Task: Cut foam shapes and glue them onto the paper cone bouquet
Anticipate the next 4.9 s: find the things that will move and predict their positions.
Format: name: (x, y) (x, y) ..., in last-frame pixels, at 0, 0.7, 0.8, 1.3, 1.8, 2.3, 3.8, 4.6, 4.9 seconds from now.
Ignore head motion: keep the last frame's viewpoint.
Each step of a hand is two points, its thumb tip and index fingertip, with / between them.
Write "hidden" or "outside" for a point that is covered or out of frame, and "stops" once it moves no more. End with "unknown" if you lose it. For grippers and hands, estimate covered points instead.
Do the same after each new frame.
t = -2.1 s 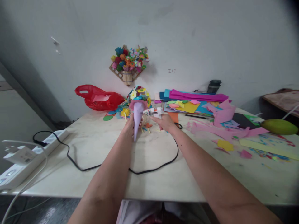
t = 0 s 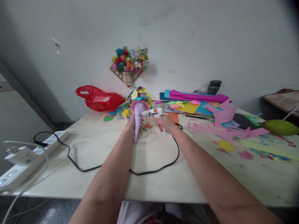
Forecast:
white hot glue gun: (155, 113) (153, 112) (152, 113) (154, 113) (156, 110) (154, 113) (156, 110) (156, 118) (156, 120)
right hand: (151, 118)/(156, 123) (148, 118)/(152, 123) (148, 119)/(152, 123) (149, 119)/(154, 124) (151, 116)/(155, 123) (150, 118)/(155, 124) (150, 116)/(154, 122) (157, 122)/(160, 117) (159, 123)/(160, 118)

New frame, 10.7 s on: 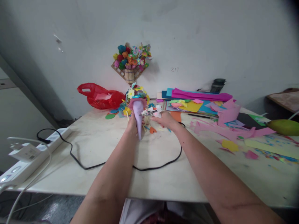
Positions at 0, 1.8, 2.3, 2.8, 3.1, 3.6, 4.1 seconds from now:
white hot glue gun: (154, 111) (157, 109) (158, 108) (157, 110) (162, 107) (157, 117) hidden
right hand: (150, 118)/(154, 120) (154, 118)/(157, 118) (154, 116)/(156, 117) (154, 118)/(157, 118) (157, 115)/(160, 115) (162, 122)/(161, 115) (155, 129)/(149, 129)

